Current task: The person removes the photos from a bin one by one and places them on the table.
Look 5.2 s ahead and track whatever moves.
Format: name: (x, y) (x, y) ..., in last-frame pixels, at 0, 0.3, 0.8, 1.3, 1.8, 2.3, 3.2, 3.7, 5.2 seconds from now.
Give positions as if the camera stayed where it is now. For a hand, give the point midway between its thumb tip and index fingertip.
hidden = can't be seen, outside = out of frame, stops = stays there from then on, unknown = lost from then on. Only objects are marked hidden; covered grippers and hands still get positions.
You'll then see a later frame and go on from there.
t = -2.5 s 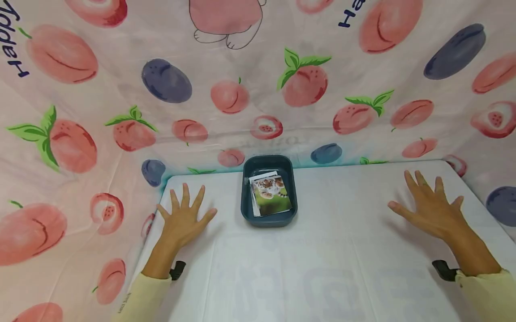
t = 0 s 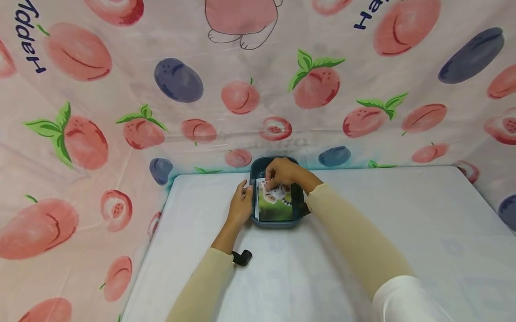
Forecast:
tiger photo with green background: (276, 202) (281, 188) (329, 181) (325, 195) stops
dark gray cat photo: hidden (274, 202) (274, 202) (274, 202) (274, 202) (274, 202) (274, 200) (275, 205) (348, 179)
right hand: (269, 186) (277, 170) (320, 162) (317, 180) (315, 182) (311, 171) (265, 177) (269, 192) (336, 159)

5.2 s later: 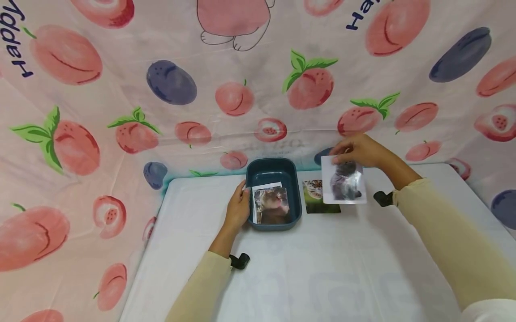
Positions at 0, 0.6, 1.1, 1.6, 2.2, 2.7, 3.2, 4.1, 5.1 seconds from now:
dark gray cat photo: (343, 179) (359, 196) stops
brown monkey photo: (272, 205) (272, 205) (272, 205) (272, 205) (272, 205) (272, 206) (271, 205) (304, 167) (398, 195)
right hand: (331, 159) (349, 180) (346, 181) (309, 163) (260, 181) (263, 192) (266, 190) (298, 149) (384, 179)

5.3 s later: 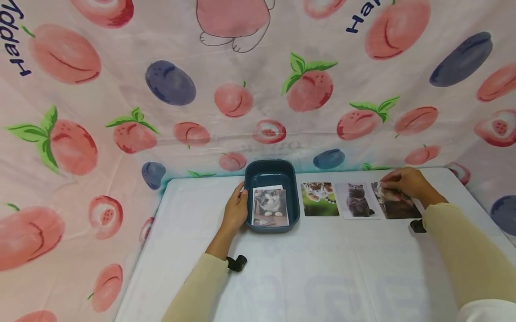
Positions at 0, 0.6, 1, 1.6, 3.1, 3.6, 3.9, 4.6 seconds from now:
gray and white kitten photo: (270, 207) (270, 207) (270, 207) (270, 206) (326, 218) (331, 242) (331, 242) (327, 244)
right hand: (381, 184) (366, 169) (295, 165) (260, 184) (313, 194) (317, 222) (316, 222) (271, 182)

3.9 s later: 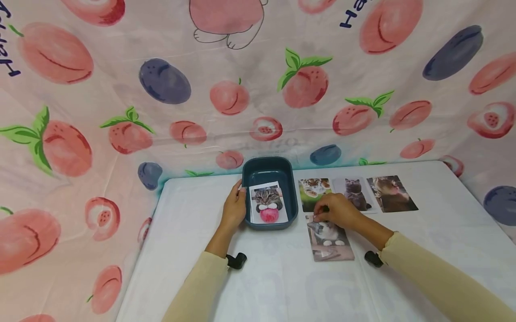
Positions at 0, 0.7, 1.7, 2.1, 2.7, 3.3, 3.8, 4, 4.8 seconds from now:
tabby cat with pink ball photo: (268, 203) (268, 203) (268, 204) (268, 204) (324, 193) (369, 233) (366, 236) (366, 236) (361, 233)
right hand: (314, 218) (269, 180) (261, 193) (262, 192) (320, 172) (366, 212) (362, 215) (361, 215) (269, 172)

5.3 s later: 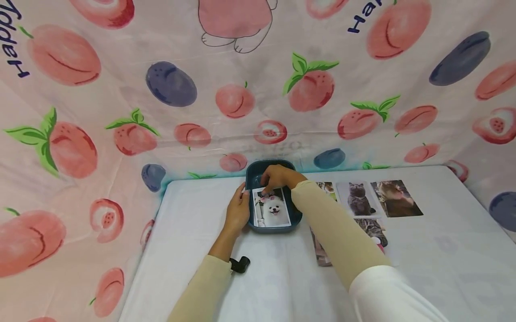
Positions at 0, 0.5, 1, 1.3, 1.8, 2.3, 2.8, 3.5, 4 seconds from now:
white puppy photo: (271, 207) (271, 207) (293, 183) (363, 193) (419, 243) stops
right hand: (263, 189) (263, 192) (294, 160) (362, 167) (409, 216) (400, 220) (378, 204) (269, 175) (265, 185)

